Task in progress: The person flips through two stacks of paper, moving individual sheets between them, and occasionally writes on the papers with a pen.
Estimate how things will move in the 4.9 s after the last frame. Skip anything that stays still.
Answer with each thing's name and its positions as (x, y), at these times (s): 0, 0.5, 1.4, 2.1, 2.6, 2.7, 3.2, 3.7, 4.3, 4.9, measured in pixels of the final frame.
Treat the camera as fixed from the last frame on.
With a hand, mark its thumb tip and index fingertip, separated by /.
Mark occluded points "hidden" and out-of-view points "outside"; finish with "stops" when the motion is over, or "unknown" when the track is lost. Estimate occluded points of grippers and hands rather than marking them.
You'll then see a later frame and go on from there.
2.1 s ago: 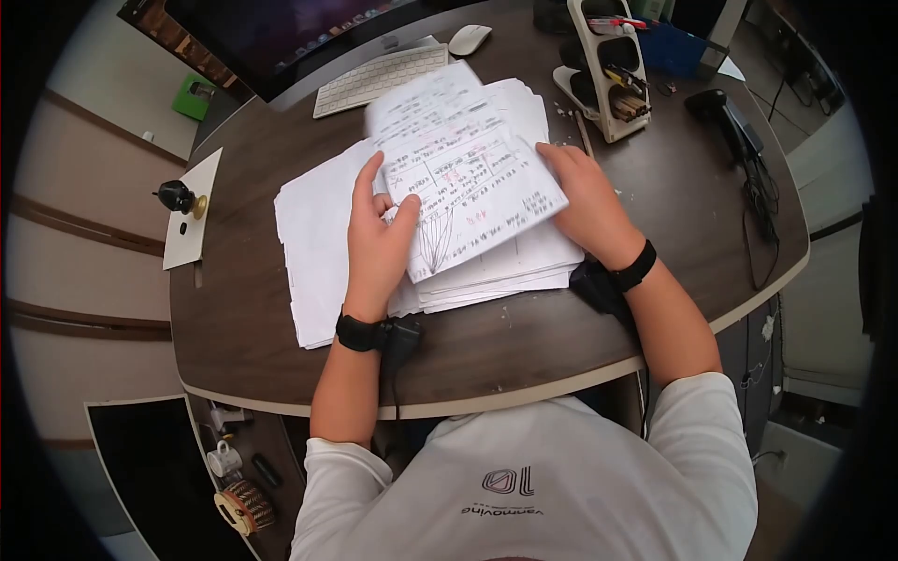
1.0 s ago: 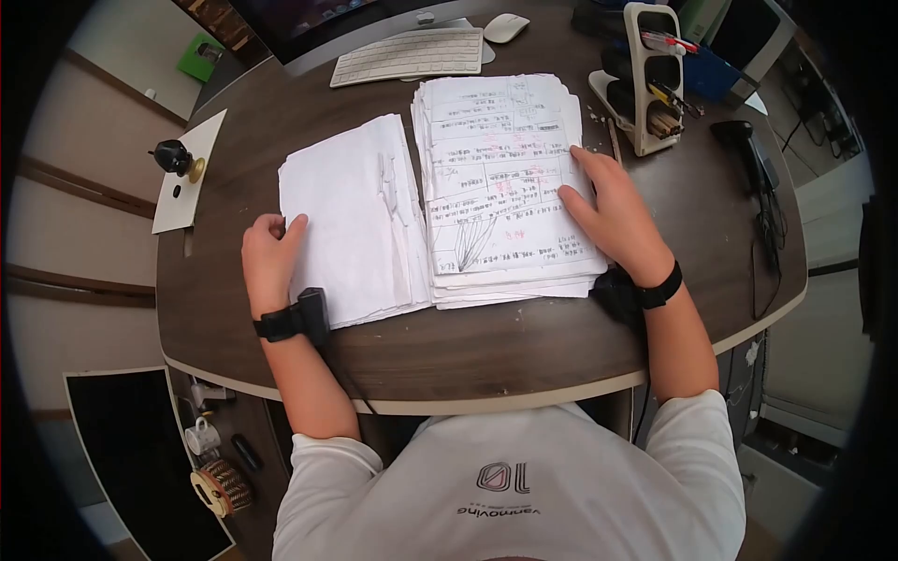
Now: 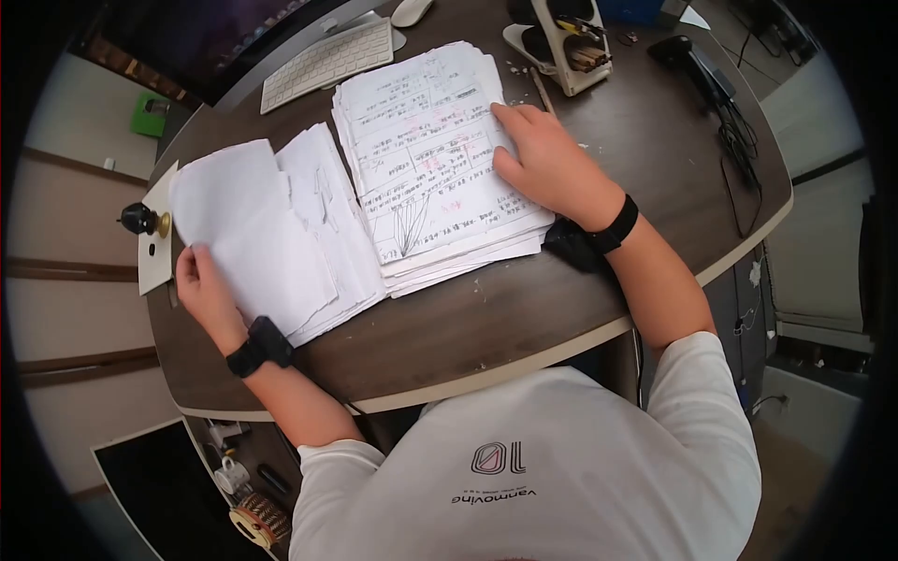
blank white sheet: (255, 238) (377, 203) (433, 156) (433, 156) (433, 156) (433, 156) hidden hidden hidden hidden
sheet with blue and black scribbles: hidden (288, 242) (288, 242) (242, 242) (362, 176) (412, 153) (437, 159) stops
blank white sheet: hidden hidden hidden hidden hidden (295, 215) (295, 215) (295, 215) (288, 240) (272, 211)
left hand: (199, 248)/(197, 244) (304, 188)/(292, 168) (261, 224)/(234, 227) (213, 242)/(215, 242) (294, 162)/(277, 138) (330, 146)/(320, 127) (383, 173)/(350, 148) (294, 210)/(264, 189) (254, 249)/(247, 256) (201, 225)/(209, 210)
right hand: (504, 150)/(500, 108) (502, 152)/(500, 111) (489, 137)/(503, 106) (488, 157)/(501, 107) (501, 151)/(507, 104) (503, 150)/(510, 102) (497, 119)/(510, 88) (493, 151)/(498, 91) (485, 146)/(491, 98) (492, 145)/(498, 100)

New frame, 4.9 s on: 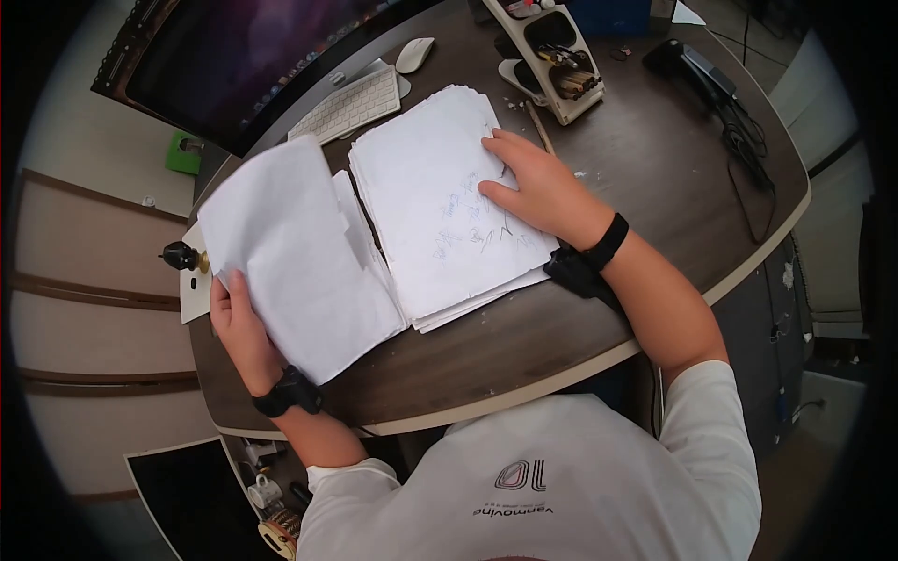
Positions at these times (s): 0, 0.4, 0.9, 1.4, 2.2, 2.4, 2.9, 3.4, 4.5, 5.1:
blank white sheet: (295, 258) (433, 194) (449, 199) (449, 199) (449, 199) (449, 199) hidden hidden hidden hidden
sheet with blue ink drawing: hidden (327, 277) (327, 277) (301, 286) (264, 270) (323, 239) (427, 202) (446, 192) stops
sheet with faint handwriting: hidden hidden hidden hidden hidden hidden (297, 273) (297, 273) (314, 285) (290, 274)
left hand: (236, 269)/(243, 255) (376, 179)/(381, 185) (349, 217)/(333, 228) (301, 291)/(282, 293) (239, 287)/(241, 281) (277, 242)/(279, 237) (357, 210)/(358, 195) (394, 228)/(362, 194) (275, 295)/(264, 293) (242, 297)/(245, 290)

